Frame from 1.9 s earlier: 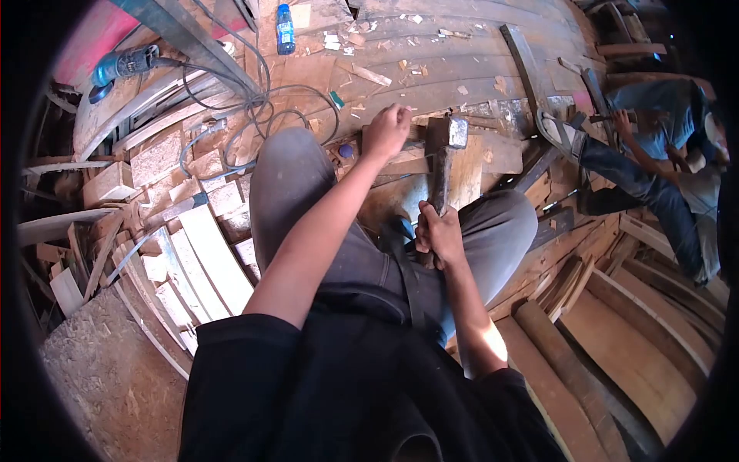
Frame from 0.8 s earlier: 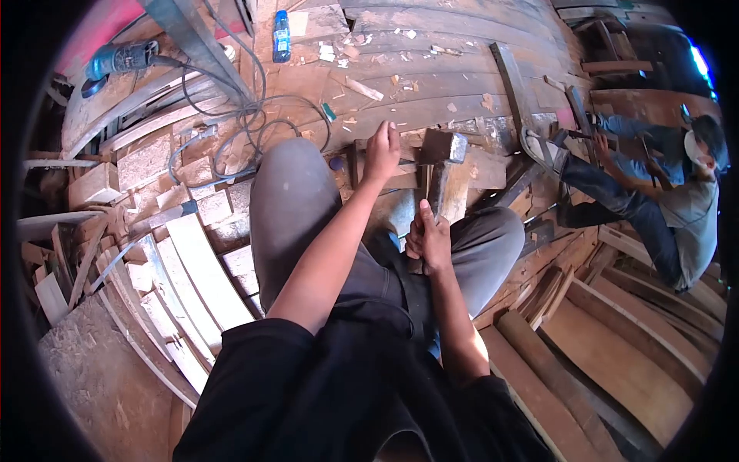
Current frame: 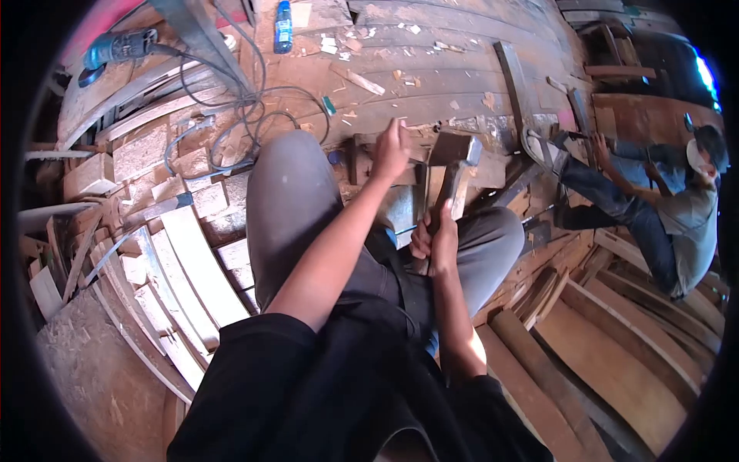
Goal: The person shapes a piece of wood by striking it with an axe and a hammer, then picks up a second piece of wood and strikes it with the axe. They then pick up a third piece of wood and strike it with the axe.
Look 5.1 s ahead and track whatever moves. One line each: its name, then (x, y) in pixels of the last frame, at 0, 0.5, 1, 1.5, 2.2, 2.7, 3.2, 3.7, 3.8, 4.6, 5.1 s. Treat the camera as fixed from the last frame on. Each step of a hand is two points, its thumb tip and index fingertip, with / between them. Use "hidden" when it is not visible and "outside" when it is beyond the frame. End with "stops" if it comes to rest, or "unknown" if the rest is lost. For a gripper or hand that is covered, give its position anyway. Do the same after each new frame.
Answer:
short sledgehammer with wooden handle: (450, 176) (668, 271) (596, 264) (630, 308) (663, 316) (540, 186) (434, 185) (646, 368) (602, 281) (626, 309) (465, 181)
left hand: (403, 123)/(401, 128) (398, 120)/(400, 140) (428, 123)/(418, 140) (426, 120)/(417, 144) (413, 120)/(406, 128) (402, 113)/(396, 121) (410, 115)/(405, 119) (402, 112)/(399, 118) (402, 112)/(399, 117) (401, 116)/(397, 120) (411, 121)/(405, 123)
right hand: (454, 200)/(430, 224) (649, 303)/(611, 249) (566, 302)/(524, 274) (594, 329)/(561, 280) (626, 347)/(587, 277) (519, 219)/(487, 234) (412, 222)/(411, 236) (587, 292)/(573, 281) (478, 237)/(477, 247) (541, 256)/(527, 257) (434, 216)/(437, 239)

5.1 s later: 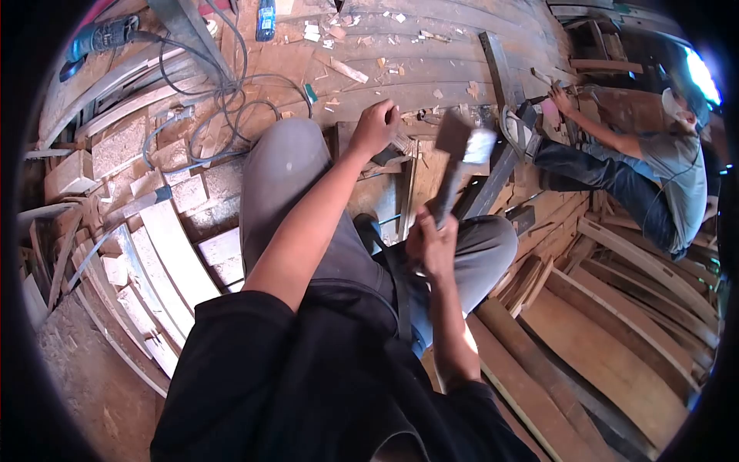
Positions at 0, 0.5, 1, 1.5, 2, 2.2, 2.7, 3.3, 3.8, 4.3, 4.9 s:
short sledgehammer with wooden handle: (455, 167) (560, 243) (438, 172) (397, 167) (425, 165) (479, 180) (674, 363) (506, 172) (422, 178) (672, 327) (474, 173)
wood block with green paint: (395, 147) (401, 147) (402, 149) (369, 145) (376, 141) (391, 139) (397, 140) (396, 148) (395, 146) (400, 150) (398, 144)
left hand: (398, 108)/(391, 110) (400, 107)/(393, 110) (402, 109)/(393, 111) (383, 106)/(373, 118) (380, 97)/(381, 114) (397, 100)/(392, 115) (399, 112)/(391, 116) (402, 117)/(394, 119) stops
right hand: (424, 204)/(426, 227) (459, 240)/(461, 238) (417, 216)/(419, 229) (379, 211)/(386, 230) (407, 206)/(411, 219) (470, 206)/(469, 228) (667, 301)/(644, 311) (465, 209)/(464, 228) (383, 217)/(386, 233) (647, 299)/(609, 270) (450, 209)/(449, 223)

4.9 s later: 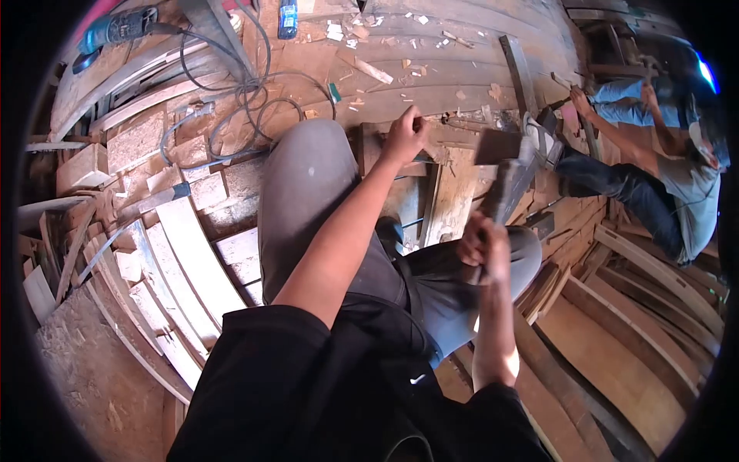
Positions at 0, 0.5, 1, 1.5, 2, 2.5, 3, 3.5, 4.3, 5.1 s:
short sledgehammer with wooden handle: (506, 179) (628, 394) (467, 170) (683, 372) (428, 175) (567, 154) (472, 167) (477, 146) hidden (456, 134)
wood block with green paint: (427, 147) (430, 143) (429, 146) (431, 139) (435, 129) (413, 135) (413, 126) (404, 106) (440, 152) (396, 150)
left hand: (428, 122)/(419, 123) (421, 115)/(425, 125) (422, 114)/(421, 122) (417, 111)/(415, 117) (431, 132)/(424, 134) (367, 65)/(384, 96) (339, 50)/(373, 88) (340, 63)/(374, 83) (408, 78)/(418, 91) (361, 116)/(355, 120)
right hand: (482, 215)/(480, 230) (660, 333)/(636, 314) (437, 215)/(437, 225) (685, 308)/(664, 286) (402, 217)/(407, 231) (536, 184)/(526, 202) (472, 185)/(479, 176) (403, 148)/(421, 105) (496, 98)/(472, 101) (462, 160)/(460, 163)

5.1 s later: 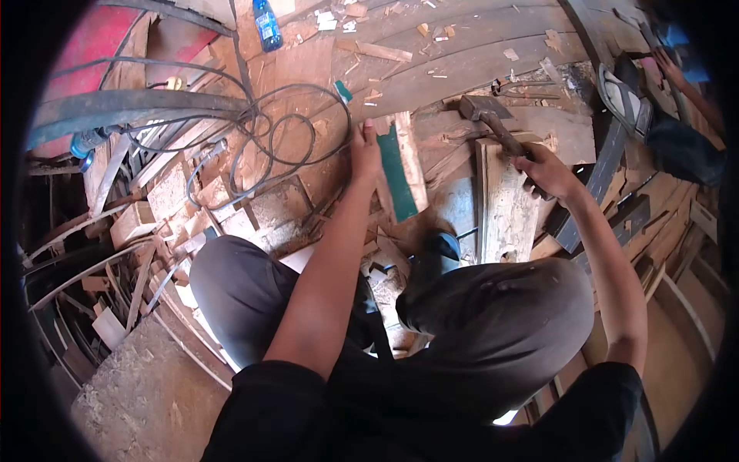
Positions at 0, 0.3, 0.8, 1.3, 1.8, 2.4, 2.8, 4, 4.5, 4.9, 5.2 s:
short sledgehammer with wooden handle: (491, 121) (513, 69) (473, 184) hidden (413, 162) (430, 165) (488, 187) (471, 141) (472, 161) (426, 178) (415, 183)
wood block with green paint: (398, 167) (403, 161) (385, 161) (385, 161) (385, 161) (371, 232) (399, 211) (470, 52) (470, 52) (470, 52) (476, 54)
left hand: (364, 119)/(365, 123) (385, 132)/(361, 133) (354, 330)/(359, 313) (363, 367)/(373, 351) (345, 359)/(355, 343) (347, 252)/(327, 251) (373, 184)/(365, 168) (390, 357)/(392, 338) (392, 359)/(396, 340) (424, 208)/(436, 227) (436, 208)/(430, 219)
right hand: (510, 159)/(511, 159) (529, 144)/(522, 149) (458, 258)/(473, 283) unknown

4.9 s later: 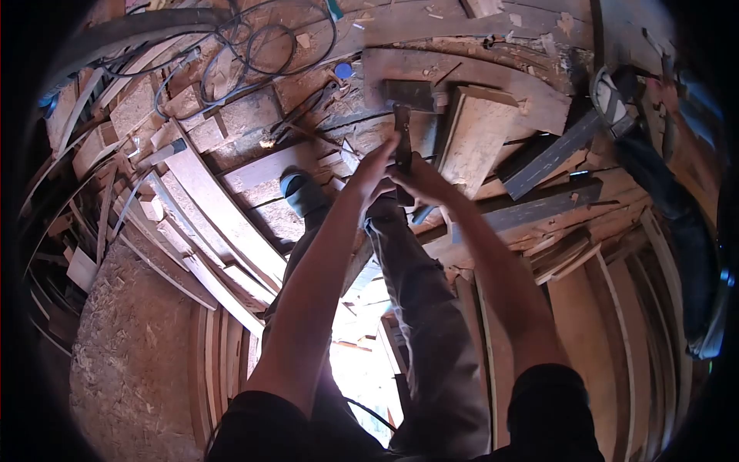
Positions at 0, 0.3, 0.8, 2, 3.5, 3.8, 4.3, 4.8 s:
short sledgehammer with wooden handle: (404, 115) (393, 117) (336, 142) (301, 185) (297, 181) (303, 174) (418, 155) (470, 93)
wood block with green paint: (483, 7) (483, 11) outside (391, 106) (369, 109) stops
left hand: (397, 141)/(402, 157) (407, 141)/(399, 149) (349, 172)/(345, 177) (318, 222)/(317, 237) (314, 216)/(316, 234) (320, 211)/(325, 215) (366, 245)/(363, 220) (347, 233)/(351, 218)
right hand: (393, 171)/(405, 167) (469, 29)/(484, 27) (467, 15)/(504, 13) (411, 113)/(420, 88) (414, 96)/(421, 89) (338, 243)/(327, 235) (410, 196)/(415, 217) (385, 141)/(388, 146)

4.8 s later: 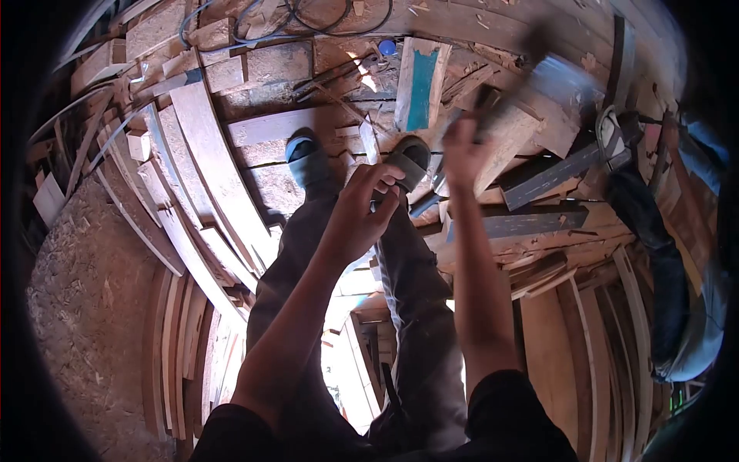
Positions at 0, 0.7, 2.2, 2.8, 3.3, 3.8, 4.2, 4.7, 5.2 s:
short sledgehammer with wooden handle: (525, 92) (481, 60) (668, 117) (459, 176) (499, 137) (487, 162) (710, 217) (434, 99) (483, 135)
wood block with green paint: (421, 85) (421, 85) (421, 85) (363, 53) (432, 66) (459, 91) (389, 75) stops
left hand: (393, 191)/(399, 176) (383, 195)/(389, 179) (394, 179)/(398, 170) (365, 59)/(339, 42) (421, 68)/(404, 51) (437, 92)/(427, 81) (349, 196)/(348, 187) (332, 223)/(336, 214) (347, 228)/(353, 219)
right hand: (438, 114)/(436, 121) (451, 103)/(451, 120) (694, 99)/(662, 111) (439, 206)/(444, 222) (477, 167)/(472, 184) (463, 194)/(465, 210) (678, 179)/(650, 187) (412, 140)/(423, 154) (475, 180)/(478, 189)

